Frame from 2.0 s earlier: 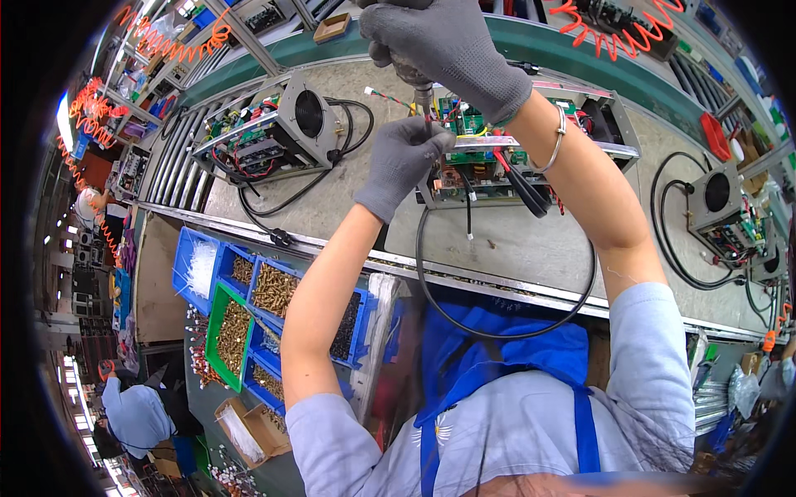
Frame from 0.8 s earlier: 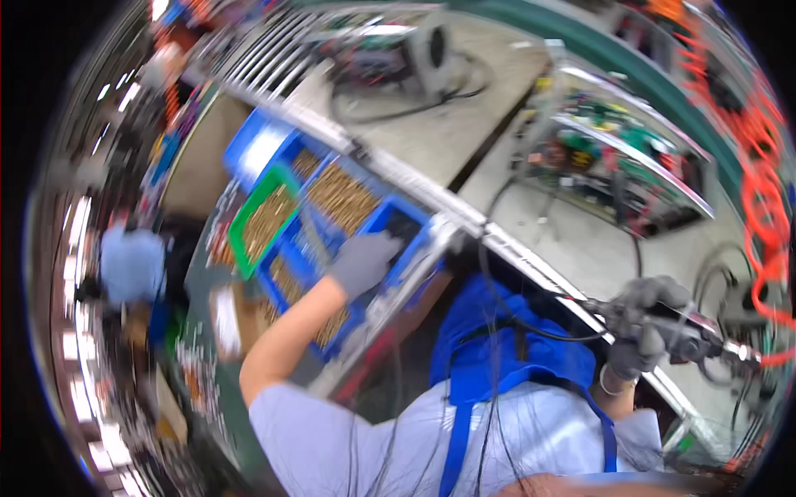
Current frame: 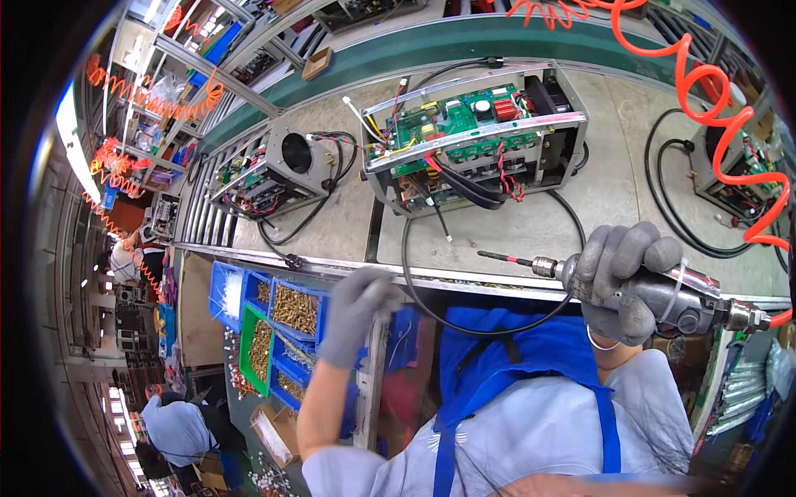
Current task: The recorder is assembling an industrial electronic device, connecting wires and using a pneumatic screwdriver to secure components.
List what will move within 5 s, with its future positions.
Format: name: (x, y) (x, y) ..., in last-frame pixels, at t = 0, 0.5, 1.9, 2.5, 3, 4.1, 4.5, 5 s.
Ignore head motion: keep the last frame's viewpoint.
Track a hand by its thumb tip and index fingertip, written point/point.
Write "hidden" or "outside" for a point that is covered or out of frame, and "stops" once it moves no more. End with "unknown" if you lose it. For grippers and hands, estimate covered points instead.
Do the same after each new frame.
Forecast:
silver pneumatic screwdriver: (641, 293) (693, 289) (619, 31) (588, 25) (640, 59) (559, 281) (590, 267) (588, 262)
left hand: (383, 282)/(393, 279) (524, 219)/(538, 229) (564, 132)/(560, 118) (566, 126)/(559, 100) (609, 137)/(589, 67) (296, 363)/(293, 360) (275, 357)/(275, 353) (262, 336)/(261, 323)
right hand: (634, 334)/(659, 252) (687, 311)/(725, 257) (601, 1)/outside outside (626, 35)/outside (564, 306)/(537, 257) (587, 289)/(577, 233) (587, 281)/(577, 229)

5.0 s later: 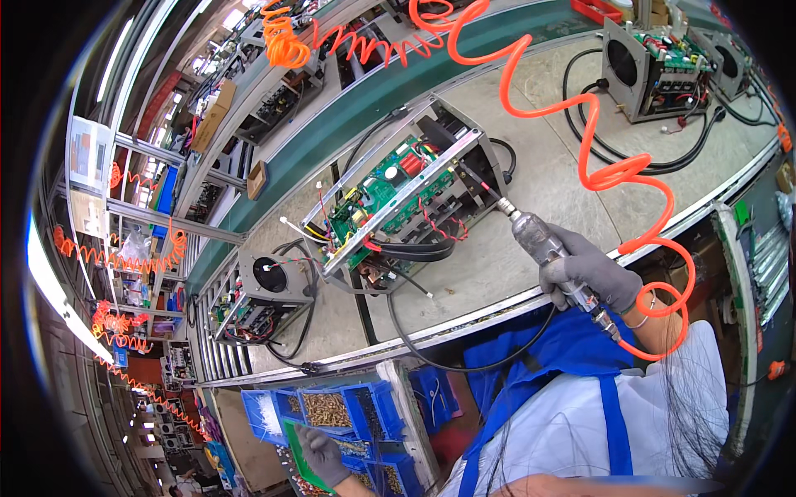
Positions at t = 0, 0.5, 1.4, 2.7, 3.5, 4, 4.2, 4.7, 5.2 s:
silver pneumatic screwdriver: (551, 257) (552, 259) (554, 257) (543, 260) (569, 234) (569, 227) (570, 228) (555, 243) (549, 264)
small steel wrench: hidden hidden hidden hidden hidden (330, 440) (334, 444) (310, 427) (390, 137)
left hand: (305, 435)/(301, 424) (390, 206)/(397, 199) (440, 156)/(444, 147) (443, 158)/(451, 148) (332, 423)/(333, 416) (364, 435)/(369, 442) (357, 441)/(360, 447) (321, 420)/(335, 423) (427, 144)/(433, 137)
right hand: (555, 277)/(530, 232) (548, 281)/(529, 242) (556, 284)/(531, 239) (531, 264)/(520, 251) (579, 203)/(534, 220) (576, 202)/(534, 216) (575, 201)/(534, 215) (577, 209)/(531, 231) (559, 239)/(537, 261)

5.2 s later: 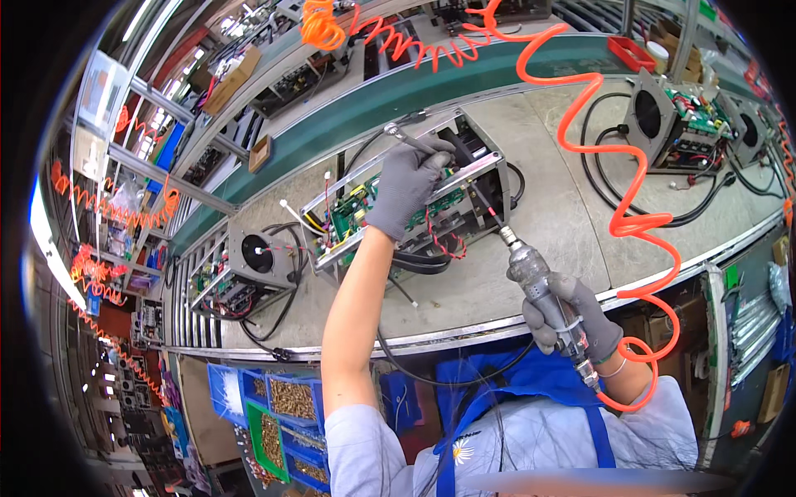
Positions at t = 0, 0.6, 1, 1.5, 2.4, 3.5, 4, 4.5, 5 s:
silver pneumatic screwdriver: (542, 296) (534, 295) (529, 297) (539, 294) (492, 332) (446, 340) (439, 346) (414, 361) (418, 363)
small steel wrench: (412, 140) (441, 118) (454, 116) (465, 113) (298, 405) (323, 267) (322, 271) (326, 302) (336, 304)
left hand: (446, 154)/(452, 149) (463, 157)/(468, 152) (460, 156)/(462, 156) (465, 153)/(467, 151) (279, 401)/(277, 387) (369, 215)/(376, 205) (367, 217)/(377, 207) (359, 213)/(370, 206) (365, 207)/(374, 200)
right hand: (557, 274)/(531, 291) (541, 278)/(516, 286) (535, 280)/(510, 288) (542, 272)/(514, 285) (498, 332)/(489, 307) (445, 341)/(435, 322) (432, 343)/(430, 321) (418, 335)/(407, 347) (419, 334)/(408, 346)

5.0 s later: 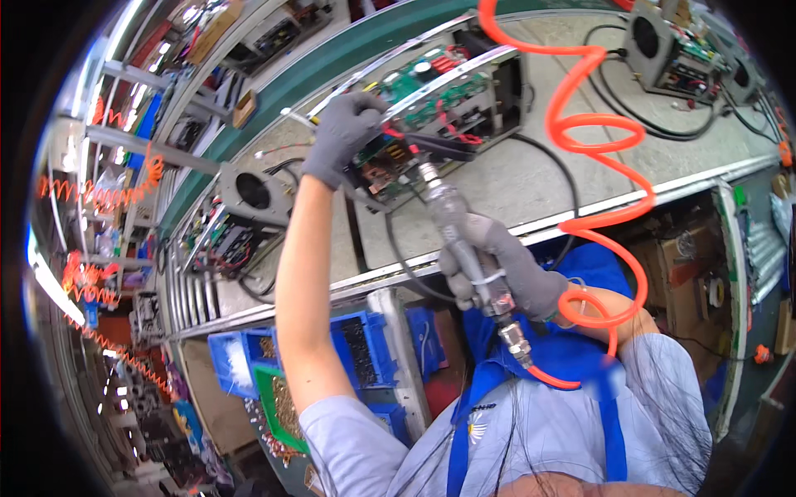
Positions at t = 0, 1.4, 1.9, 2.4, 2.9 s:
silver pneumatic screwdriver: (469, 251) (687, 143) (687, 143) hidden hidden
small steel wrench: (359, 195) (386, 232) (317, 359) stops
black power cable: (442, 297) (442, 297) (536, 246) (514, 188) (490, 175)
left hand: (372, 115)/(380, 110) (421, 237)/(413, 231) (458, 204)/(452, 201) (325, 319)/(315, 312) (434, 261)/(416, 241)
right hand: (461, 221)/(445, 245) (648, 179)/(644, 161) (594, 181)/(585, 175) (553, 103)/(546, 91) (525, 110)/(522, 88)

